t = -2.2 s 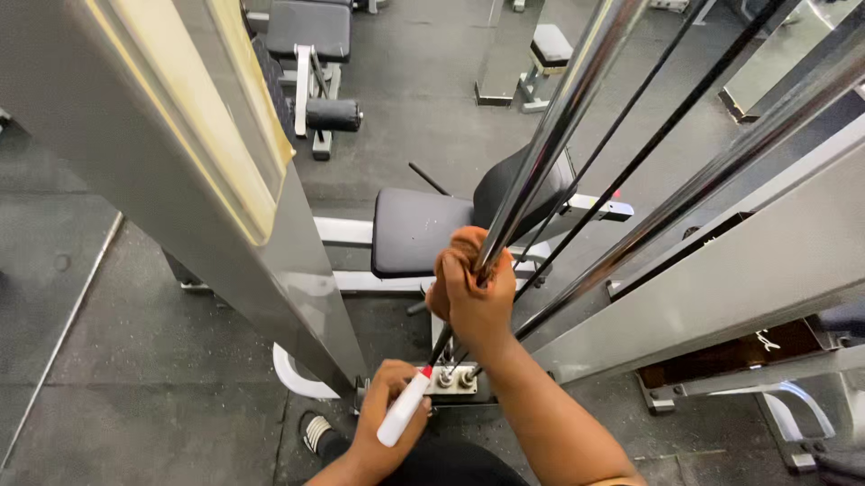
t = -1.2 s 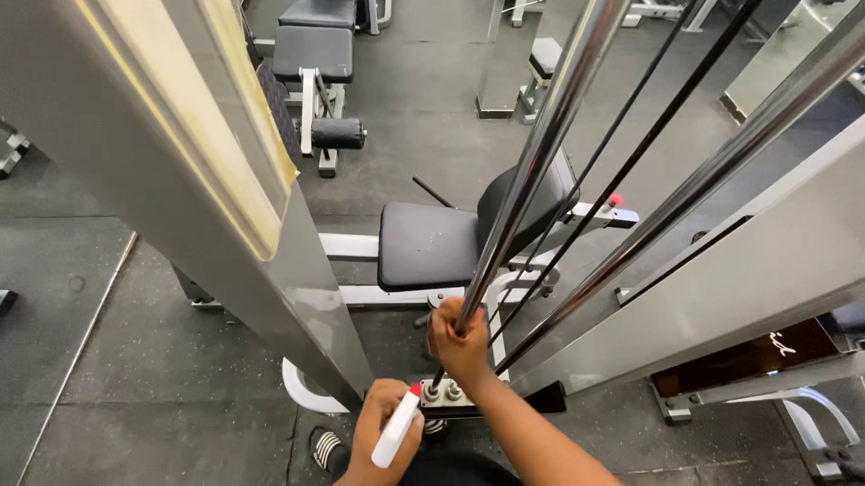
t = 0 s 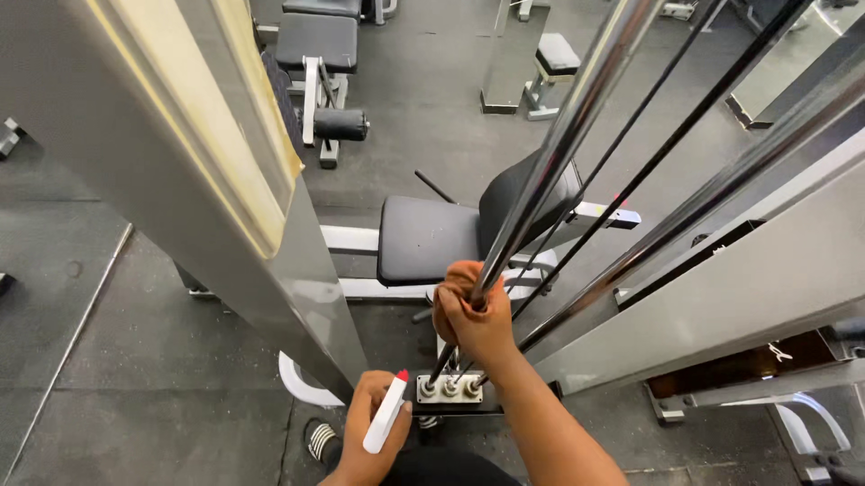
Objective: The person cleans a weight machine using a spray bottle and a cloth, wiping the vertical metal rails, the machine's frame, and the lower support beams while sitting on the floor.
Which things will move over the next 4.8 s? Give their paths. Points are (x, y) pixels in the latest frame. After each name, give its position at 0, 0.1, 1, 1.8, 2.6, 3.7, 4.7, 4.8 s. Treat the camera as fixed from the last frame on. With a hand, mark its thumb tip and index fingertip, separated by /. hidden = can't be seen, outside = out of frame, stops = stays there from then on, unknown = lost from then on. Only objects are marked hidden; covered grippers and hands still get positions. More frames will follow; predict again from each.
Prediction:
spray bottle with white head and red nozzle: (385, 414) (390, 415) (367, 399) (362, 398) (372, 390) (336, 391) (351, 387) (350, 386)
orange-brown cloth: (459, 290) (458, 290) (444, 326) (439, 334) (444, 324) (458, 295) (441, 329) (445, 314)
left hand: (406, 400)/(403, 386) (412, 402)/(407, 388) (387, 388)/(345, 343) (372, 398)/(356, 359) (387, 391)/(347, 349) (345, 397)/(338, 403) (377, 386)/(398, 349) (374, 386)/(396, 353)
right hand: (443, 290)/(450, 276) (445, 292)/(453, 277) (431, 327)/(436, 316) (430, 328)/(435, 312) (432, 322)/(440, 300) (443, 298)/(442, 290) (433, 327)/(448, 306) (437, 315)/(443, 299)

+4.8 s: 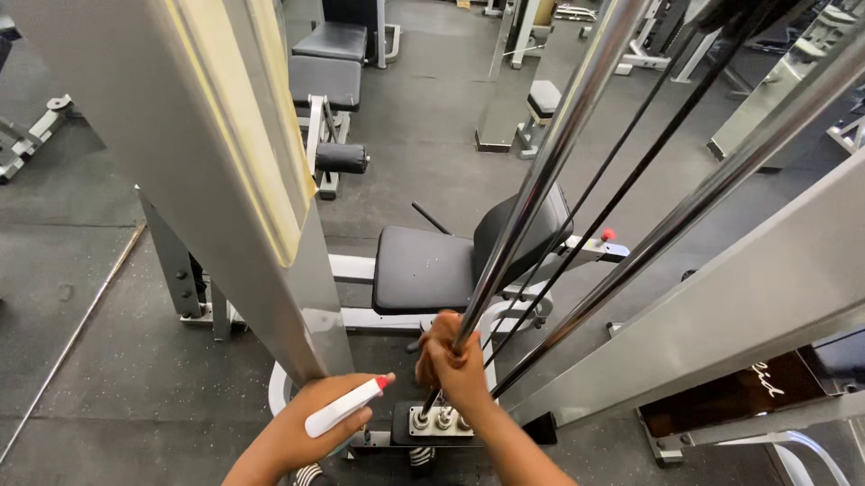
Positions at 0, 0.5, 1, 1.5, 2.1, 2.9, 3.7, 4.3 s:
spray bottle with white head and red nozzle: (345, 408) (351, 405) (352, 407) (351, 410) (352, 410) (362, 426) (265, 423) (217, 413)
orange-brown cloth: (439, 340) (439, 346) (456, 316) (438, 345) (423, 384) (434, 368) (472, 403) (359, 399)
left hand: (369, 408)/(391, 376) (375, 403)/(383, 402) (375, 408)/(389, 386) (373, 407)/(383, 403) (375, 411)/(388, 399) (385, 422)/(394, 409) (291, 417)/(306, 407) (246, 407)/(260, 394)
right hand: (431, 342)/(438, 326) (429, 341)/(430, 340) (443, 316)/(445, 305) (429, 344)/(427, 331) (417, 372)/(417, 385) (425, 362)/(425, 362) (453, 394)/(489, 393) (337, 437)/(374, 403)

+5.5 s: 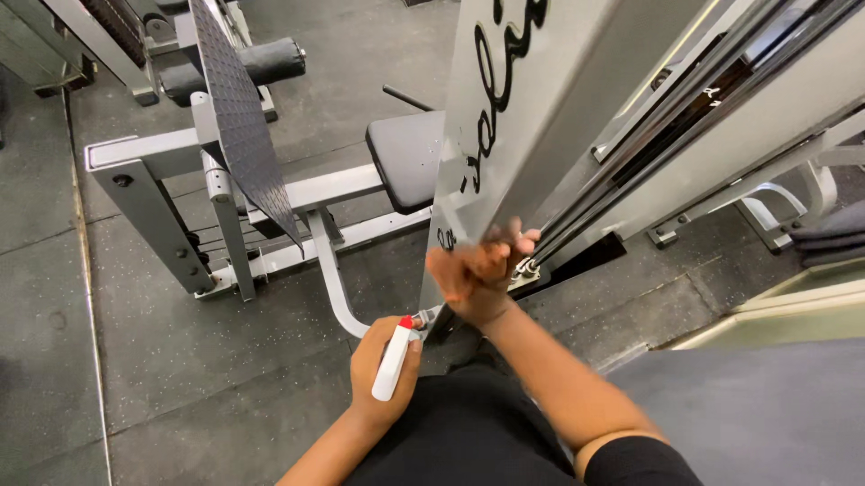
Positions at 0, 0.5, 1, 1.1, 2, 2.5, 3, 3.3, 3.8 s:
spray bottle with white head and red nozzle: (392, 360) (384, 365) (380, 363) (389, 371) (442, 347) (515, 308) (536, 280) (555, 320) (522, 337)
orange-brown cloth: (476, 266) (447, 270) (447, 284) (450, 277) (491, 265) (459, 250) (505, 212) (490, 228) (450, 275)
left hand: (414, 341)/(416, 323) (406, 347)/(409, 327) (401, 343)/(407, 325) (409, 352)/(414, 334) (471, 333)/(462, 311) (523, 281)/(508, 277) (540, 261)/(514, 269) (546, 290)/(524, 293) (514, 313)/(493, 311)
right hand: (453, 254)/(498, 254) (444, 280)/(435, 262) (431, 287)/(438, 271) (428, 297)/(427, 273) (479, 291)/(492, 231) (474, 276)/(452, 234) (514, 196)/(477, 187) (486, 260)/(452, 162) (401, 261)/(430, 256)

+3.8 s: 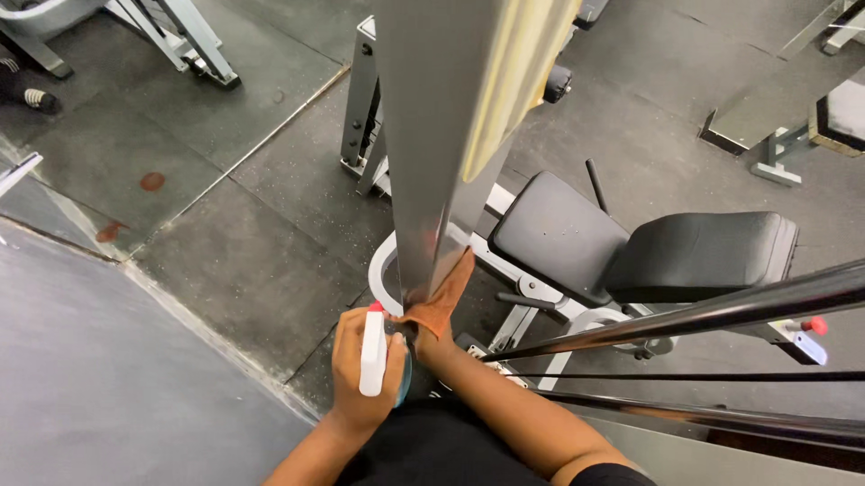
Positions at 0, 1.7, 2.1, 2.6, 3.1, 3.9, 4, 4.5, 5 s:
spray bottle with white head and red nozzle: (376, 354) (393, 363) (388, 361) (384, 359) (395, 365) (408, 355) (399, 365) (375, 356) (365, 359)
orange-brown cloth: (442, 300) (456, 274) (454, 271) (444, 284) (443, 294) (460, 282) (459, 267) (438, 288) (458, 259)
left hand: (395, 336)/(383, 313) (418, 348)/(409, 323) (411, 341)/(404, 323) (409, 345)/(402, 325) (416, 350)/(414, 328) (436, 334)/(427, 324) (426, 348)/(419, 324) (393, 335)/(395, 319) (381, 339)/(391, 341)
right hand: (420, 247)/(451, 275) (464, 255)/(478, 231) (427, 282)/(445, 254) (408, 294)/(441, 284) (406, 323)/(421, 303) (436, 314)/(464, 236) (437, 321)/(478, 237) (419, 287)/(427, 281) (399, 291)/(400, 283)

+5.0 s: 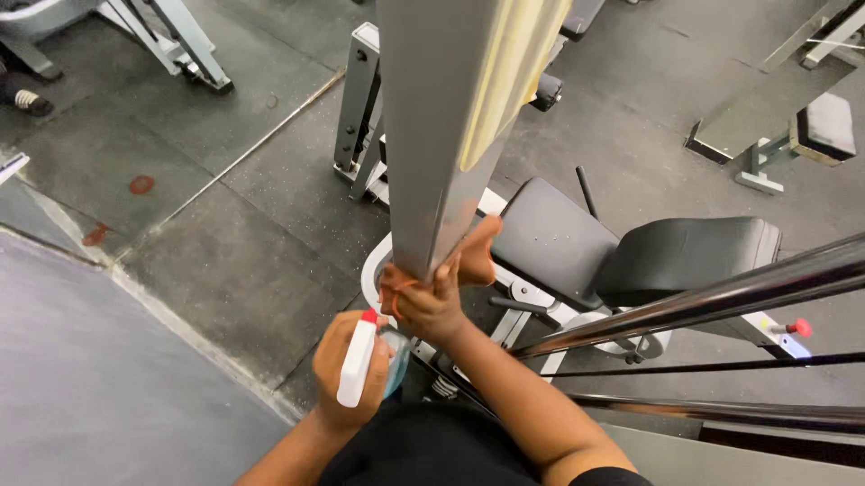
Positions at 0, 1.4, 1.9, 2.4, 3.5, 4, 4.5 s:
spray bottle with white head and red nozzle: (362, 360) (345, 346) (359, 323) (331, 280) (277, 250) (343, 328) (500, 425)
orange-brown cloth: (453, 263) (465, 250) (441, 300) (426, 308) (446, 313) (418, 316) outside
left hand: (378, 341)/(388, 343) (370, 327)/(379, 312) (383, 321)/(397, 309) (351, 282)/(351, 304) (298, 251)/(317, 248) (364, 342)/(384, 334) (511, 446)/(518, 446)
right hand: (394, 294)/(395, 287) (385, 273)/(387, 246) (430, 307)/(388, 302) (396, 292)/(403, 288) (431, 277)/(490, 313) (400, 313)/(439, 303) outside

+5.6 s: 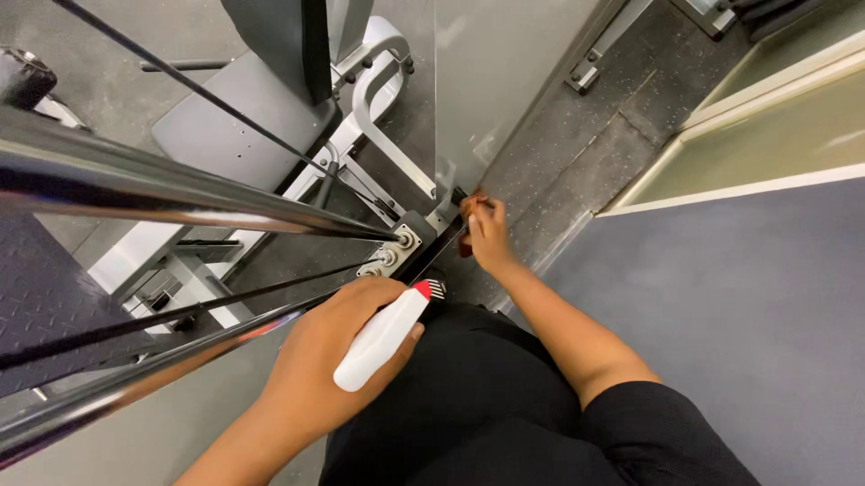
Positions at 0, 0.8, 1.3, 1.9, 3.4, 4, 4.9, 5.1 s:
spray bottle with white head and red nozzle: (383, 336) (352, 314) (355, 296) (357, 285) (360, 294) (367, 313) outside outside
orange-brown cloth: (470, 219) (459, 250) (483, 205) (491, 190) (442, 242) (412, 278) (365, 334) (405, 292)
left hand: (414, 329)/(417, 308) (389, 303)/(403, 280) (386, 285)/(393, 266) (387, 279)/(392, 260) (392, 287)/(397, 266) (399, 312)/(402, 285) outside/(270, 469) outside
right hand: (472, 218)/(469, 213) (432, 264)/(433, 272) (439, 241)/(448, 247) (452, 234)/(450, 237) (435, 268)/(421, 259) (418, 277)/(414, 275) (375, 327)/(369, 328) (415, 290)/(411, 290)

